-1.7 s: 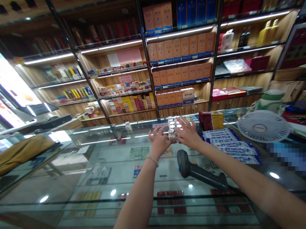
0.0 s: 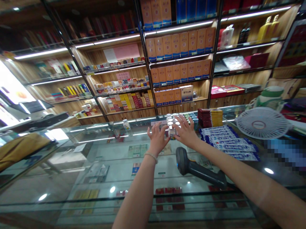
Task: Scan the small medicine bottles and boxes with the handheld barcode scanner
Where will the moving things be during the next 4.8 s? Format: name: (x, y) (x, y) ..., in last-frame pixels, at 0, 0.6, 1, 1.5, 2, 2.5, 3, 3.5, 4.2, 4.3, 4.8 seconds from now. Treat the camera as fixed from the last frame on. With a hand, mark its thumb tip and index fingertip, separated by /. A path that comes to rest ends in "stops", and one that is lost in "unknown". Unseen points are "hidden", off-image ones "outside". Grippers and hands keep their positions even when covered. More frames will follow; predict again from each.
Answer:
small white-capped medicine bottle: (127, 125) (127, 125) (127, 125) (127, 125) (127, 125) (127, 127) (128, 129) (134, 136) (163, 125) (166, 122) (177, 124)
left hand: (168, 138)/(168, 128) (164, 136)/(160, 120) (142, 134)/(139, 123) (119, 136)/(113, 127) (125, 132)/(118, 127) (128, 129)/(124, 128) (129, 132)/(126, 132) (136, 139)/(133, 137) (162, 129)/(163, 128) (165, 127)/(166, 125) (173, 128)/(173, 126)
right hand: (175, 134)/(173, 127) (170, 130)/(168, 117) (157, 128)/(154, 117) (132, 132)/(129, 123) (128, 129)/(126, 122) (128, 127)/(126, 122) (132, 129)/(127, 125) (140, 134)/(133, 130) (166, 136)/(162, 117) (168, 134)/(167, 116) (178, 131)/(182, 114)

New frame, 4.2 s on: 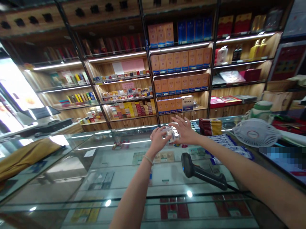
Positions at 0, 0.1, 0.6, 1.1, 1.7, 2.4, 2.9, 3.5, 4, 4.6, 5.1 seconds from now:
small white-capped medicine bottle: (170, 132) (173, 130) (182, 131) (182, 139) stops
black handheld barcode scanner: (197, 172) (197, 172) (197, 172) (197, 172) (197, 172) (197, 172) (197, 172) (205, 167) (211, 173) (206, 163) (204, 169)
left hand: (169, 135)/(170, 135) (172, 134)/(173, 132) (179, 135)/(178, 134) (178, 141)/(178, 140) (180, 143)/(177, 136) (180, 144)/(178, 137) (181, 144)/(178, 137) (180, 144)/(178, 136) stops
right hand: (173, 142)/(169, 125) (175, 140)/(174, 124) (184, 138)/(187, 123) (189, 138)/(187, 133) (189, 139)/(189, 134) (193, 157)/(192, 141) (192, 174)/(195, 162) (205, 173)/(202, 161) (210, 181)/(206, 169) (208, 167)/(203, 157) (203, 173)/(202, 163)

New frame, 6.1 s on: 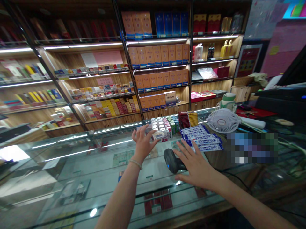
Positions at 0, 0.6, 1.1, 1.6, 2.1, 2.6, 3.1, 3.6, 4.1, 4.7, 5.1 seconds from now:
small white-capped medicine bottle: (160, 135) (158, 135) (156, 133) (153, 132) (153, 129) (151, 129) (147, 127) (154, 134) (155, 137) stops
left hand: (157, 139)/(155, 131) (157, 139)/(155, 132) (157, 138)/(154, 131) (158, 138)/(154, 134) (154, 134)/(155, 133) (159, 136)/(152, 129) (154, 132)/(151, 131) (158, 142)/(155, 140) (159, 145)/(155, 143) (156, 147)/(152, 132) (156, 147)/(154, 134)
right hand: (175, 177)/(173, 152) (177, 152)/(174, 137) (167, 133)/(165, 128) (158, 128)/(157, 125) (156, 125)/(153, 121) (152, 122)/(159, 120) (153, 127)/(153, 121) (159, 136)/(157, 132) (160, 140)/(158, 136) (162, 143)/(159, 133) (163, 144)/(159, 135)

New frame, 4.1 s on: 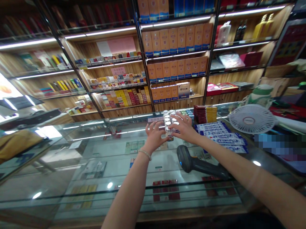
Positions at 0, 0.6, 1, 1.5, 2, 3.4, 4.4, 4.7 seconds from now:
left hand: (170, 138)/(166, 135) (168, 140)/(164, 124) (167, 140)/(166, 127) unknown
right hand: (172, 133)/(170, 129) (174, 136)/(171, 125) (175, 137)/(171, 128) (175, 136)/(172, 128) (175, 136)/(171, 126) (189, 139)/(185, 126) (172, 134)/(174, 129) (135, 94)/(139, 101)

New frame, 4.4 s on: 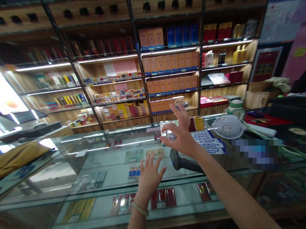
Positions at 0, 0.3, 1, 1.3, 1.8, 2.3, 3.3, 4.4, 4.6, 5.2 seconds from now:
right hand: (162, 135)/(164, 132) (142, 114)/(143, 116) (187, 163)/(187, 159) (188, 163)/(187, 160) (188, 163)/(187, 161) (188, 163)/(187, 161) (159, 146)/(158, 145) (186, 160)/(186, 156) stops

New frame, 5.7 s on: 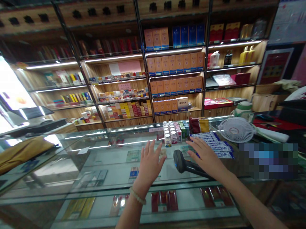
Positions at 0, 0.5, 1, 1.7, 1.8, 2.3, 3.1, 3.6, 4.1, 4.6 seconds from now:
small white-capped medicine bottle: (168, 141) (168, 141) (168, 141) (168, 140) (168, 140) (169, 141) (170, 138) (169, 140) (170, 136) (170, 136)
left hand: (163, 156)/(162, 144) (165, 135)/(165, 128) (163, 130)/(164, 125) (167, 143)/(164, 140) (167, 144)/(163, 141) (167, 144)/(165, 142) (173, 146)/(169, 137) (169, 144)/(169, 139) (169, 142)/(164, 130) (168, 140)/(166, 134)
right hand: (189, 151)/(186, 143) (179, 136)/(176, 129) (172, 133)/(169, 129) (173, 143)/(169, 133) (173, 142)/(169, 133) (173, 142)/(170, 135) (173, 140)/(175, 133) (177, 136)/(172, 134) (177, 135)/(176, 130) (176, 138)/(176, 133)

